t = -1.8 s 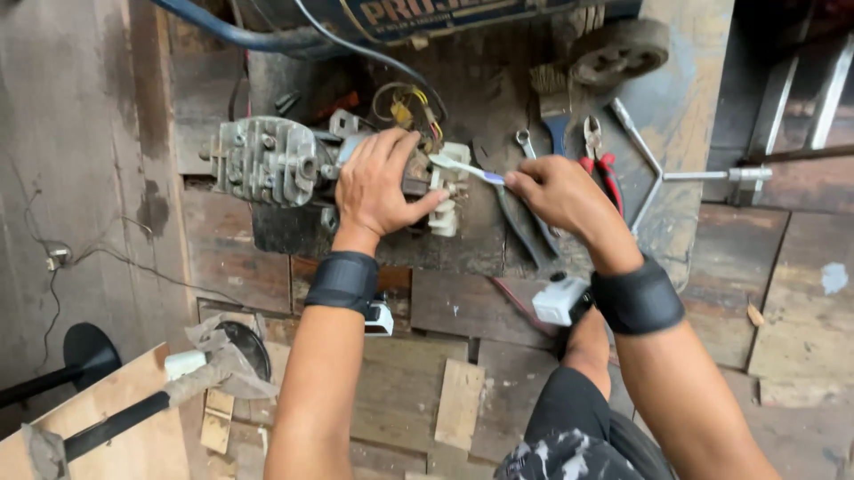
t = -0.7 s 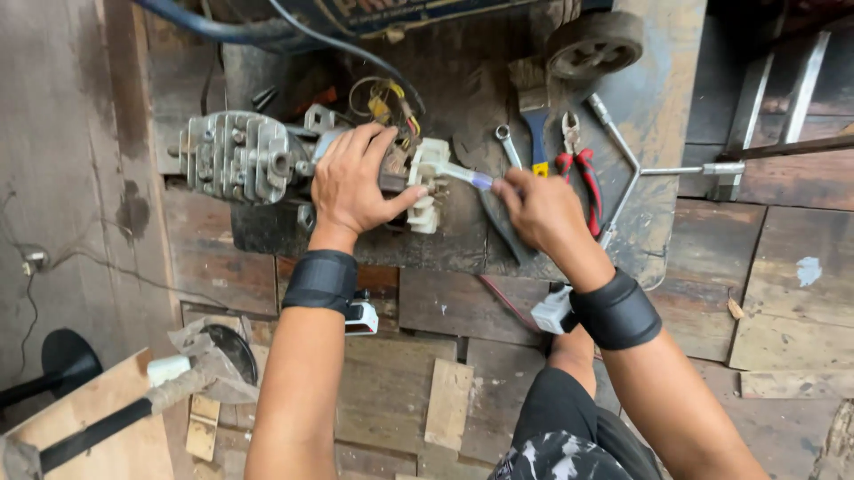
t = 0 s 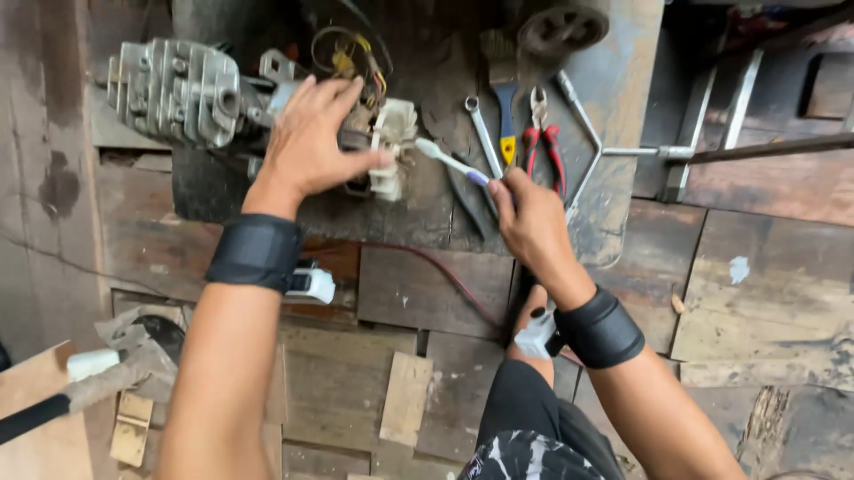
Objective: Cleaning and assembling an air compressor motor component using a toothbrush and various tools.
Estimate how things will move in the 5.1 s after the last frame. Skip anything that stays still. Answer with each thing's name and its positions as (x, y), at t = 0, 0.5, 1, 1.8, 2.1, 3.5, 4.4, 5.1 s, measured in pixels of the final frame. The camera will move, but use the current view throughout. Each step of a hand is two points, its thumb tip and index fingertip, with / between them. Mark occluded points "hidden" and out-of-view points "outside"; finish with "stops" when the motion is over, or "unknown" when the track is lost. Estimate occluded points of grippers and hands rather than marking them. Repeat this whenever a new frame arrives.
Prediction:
white and purple toothbrush: (466, 171) (434, 137) (433, 141) (428, 130) (413, 117) (448, 158) (446, 142) (417, 129)
left hand: (389, 150)/(360, 76) (394, 159)/(358, 77) (394, 151)/(360, 82) (392, 148)/(355, 79) (394, 148)/(354, 73) (394, 150)/(355, 80) (392, 148)/(352, 81) (393, 128)/(355, 82)
right hand: (494, 177)/(507, 185) (454, 148)/(477, 153) (459, 141)/(480, 149) (452, 148)/(468, 162) (440, 128)/(460, 140) (466, 168)/(478, 178) (469, 165)/(477, 176) (444, 141)/(461, 155)

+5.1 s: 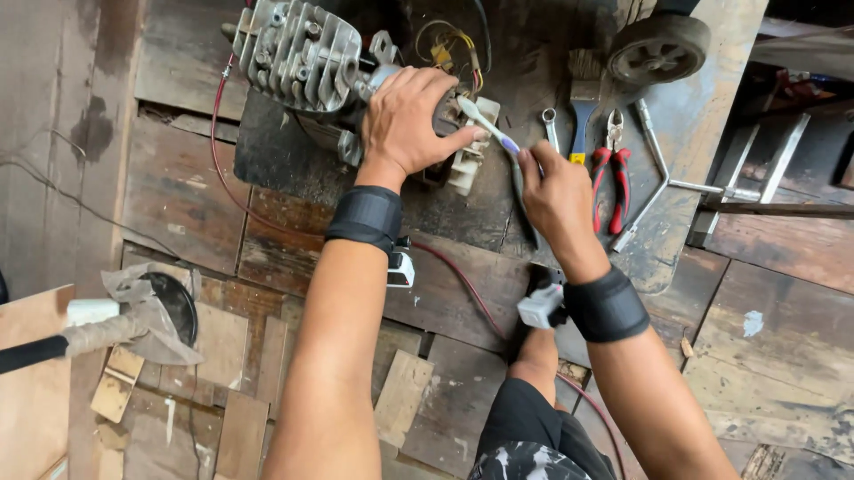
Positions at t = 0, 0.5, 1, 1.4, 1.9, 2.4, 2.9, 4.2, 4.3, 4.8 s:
white and purple toothbrush: (500, 136) (502, 129) (538, 158) (514, 144) (524, 151) (511, 152) (538, 145) (521, 134) (504, 149) (536, 169)
left hand: (480, 131)/(451, 82) (482, 133)/(450, 83) (483, 147)/(452, 82) stops
right hand: (526, 151)/(539, 166) (527, 141)/(542, 155) (553, 168)/(564, 182) (537, 157)/(558, 165) (542, 162)/(561, 172) (532, 168)/(550, 180) (552, 151)/(576, 161) (538, 148)/(558, 155) (532, 149)/(546, 159) (553, 169)/(561, 184)

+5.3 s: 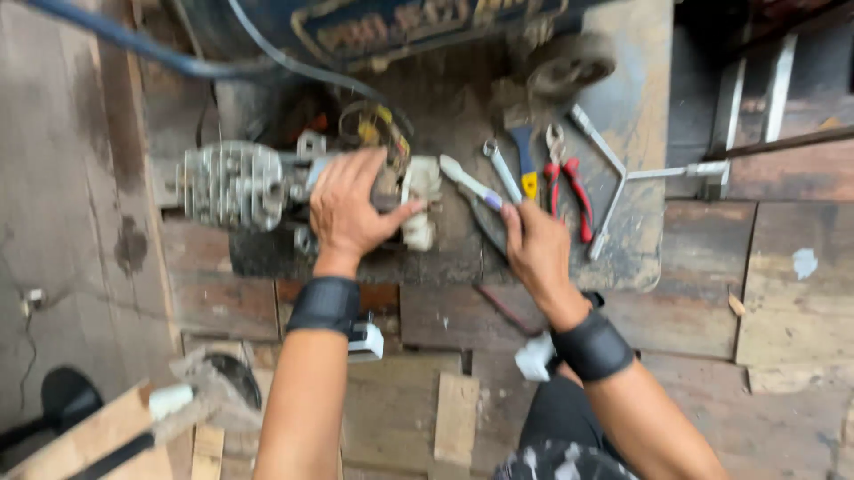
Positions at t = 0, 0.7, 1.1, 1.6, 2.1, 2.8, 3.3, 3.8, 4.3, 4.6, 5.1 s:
white and purple toothbrush: (484, 195) (479, 201) (449, 178) (457, 193) (460, 178) (464, 193) (464, 190) (474, 191) (459, 188) (459, 198) (443, 193)
right hand: (500, 207)/(513, 222) (497, 202)/(512, 216) (472, 189)/(488, 202) (480, 201)/(501, 207) (476, 184)/(500, 190) (484, 195)/(506, 200) (480, 190)/(502, 193) (491, 190)/(517, 190) (478, 184)/(499, 186) (475, 193)/(493, 198) (468, 204)/(484, 212)

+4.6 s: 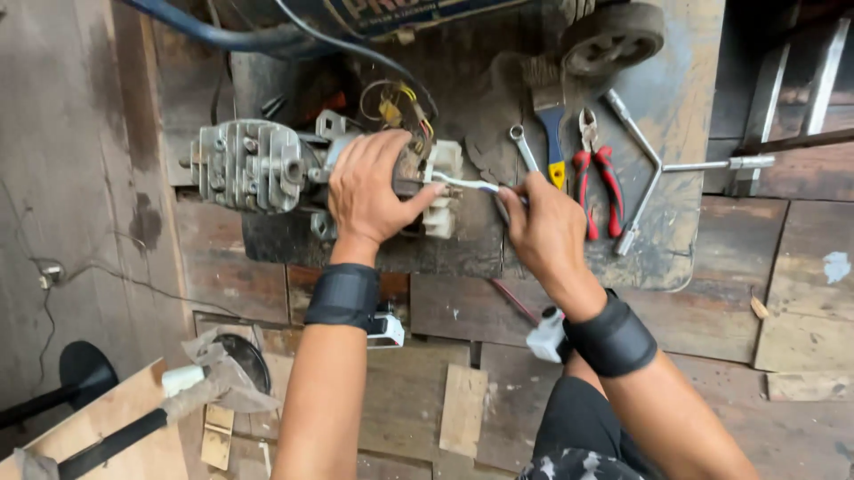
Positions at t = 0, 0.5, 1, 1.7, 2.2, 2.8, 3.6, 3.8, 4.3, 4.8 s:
white and purple toothbrush: (483, 185) (466, 179) (484, 166) (469, 168) (482, 178) (486, 187) (473, 194) (478, 199) (461, 182) (474, 179)
left hand: (444, 178)/(406, 129) (444, 176)/(406, 129) (442, 176)/(406, 130) (444, 176)/(407, 130) (443, 176)/(407, 128) (442, 179)/(408, 132) (400, 160)/(392, 137) (397, 156)/(392, 138) (409, 146)/(396, 130) (411, 147)/(396, 128)
right hand: (500, 180)/(519, 186) (492, 192)/(509, 201) (498, 168)/(526, 170) (489, 169)/(513, 169) (504, 185)/(523, 191) (505, 200)/(524, 208) (494, 211)/(503, 213) (495, 211)/(503, 214) (482, 193)/(486, 196) (494, 188)/(502, 194)

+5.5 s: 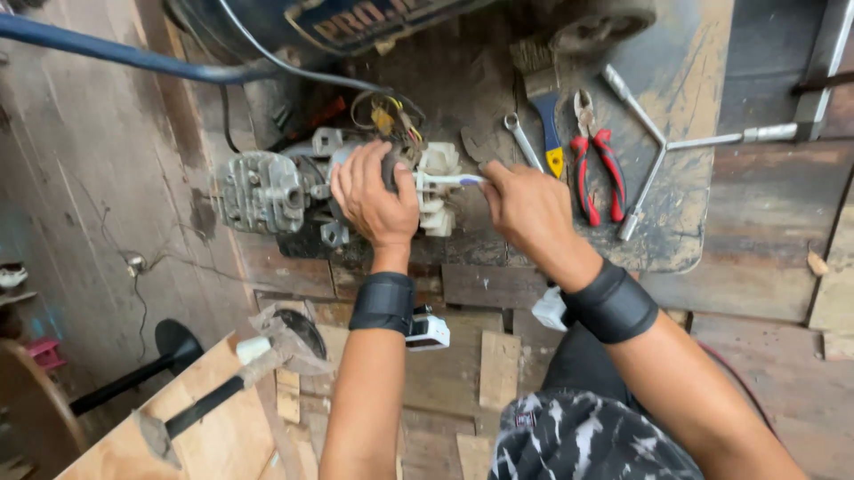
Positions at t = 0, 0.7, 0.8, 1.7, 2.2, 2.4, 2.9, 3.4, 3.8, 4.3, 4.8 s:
white and purple toothbrush: (460, 180) (487, 177) (469, 190) (469, 199) (491, 206) (464, 194) (477, 197) (493, 204) (478, 193) (488, 182) (478, 186)
left hand: (400, 165)/(386, 146) (394, 159)/(381, 146) (395, 155)/(381, 142) (379, 159)/(380, 143) (395, 153)/(380, 141) (399, 154)/(381, 142) (398, 158)/(380, 145) (397, 156)/(383, 144) (398, 154)/(382, 142) (397, 159)/(382, 145) (390, 155)/(383, 142)
right hand: (487, 187)/(503, 187) (509, 197)/(517, 200) (492, 202)/(503, 207) (487, 210)/(499, 213) (512, 216)/(521, 217) (487, 201)/(500, 206) (496, 204)/(507, 209) (515, 214)/(526, 217) (494, 191)/(508, 193) (510, 186)/(522, 181) (503, 191)/(513, 188)

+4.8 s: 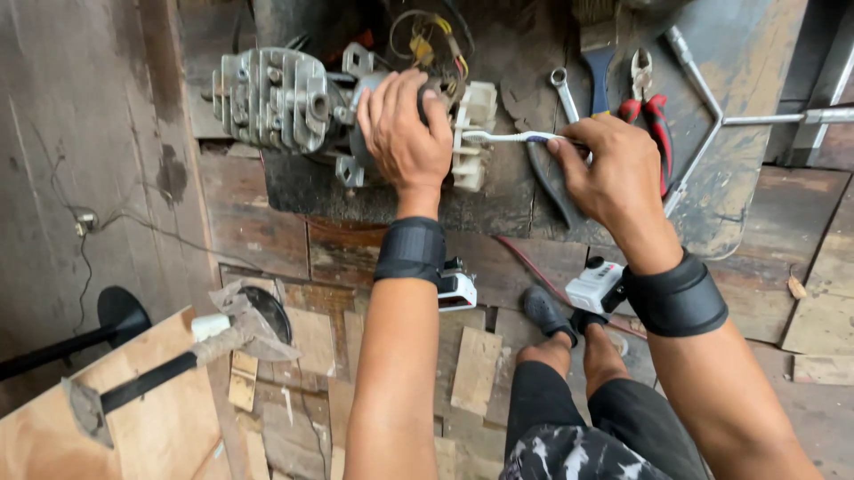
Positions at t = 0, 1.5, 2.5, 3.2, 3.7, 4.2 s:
white and purple toothbrush: (524, 136) (514, 155) (505, 132) (511, 139) (521, 146) (522, 157)
right hand: (552, 144)/(563, 142) (535, 155)/(541, 154) (531, 142)/(549, 148) (533, 153)/(546, 156) (544, 152)/(554, 160) (547, 167)/(557, 172)

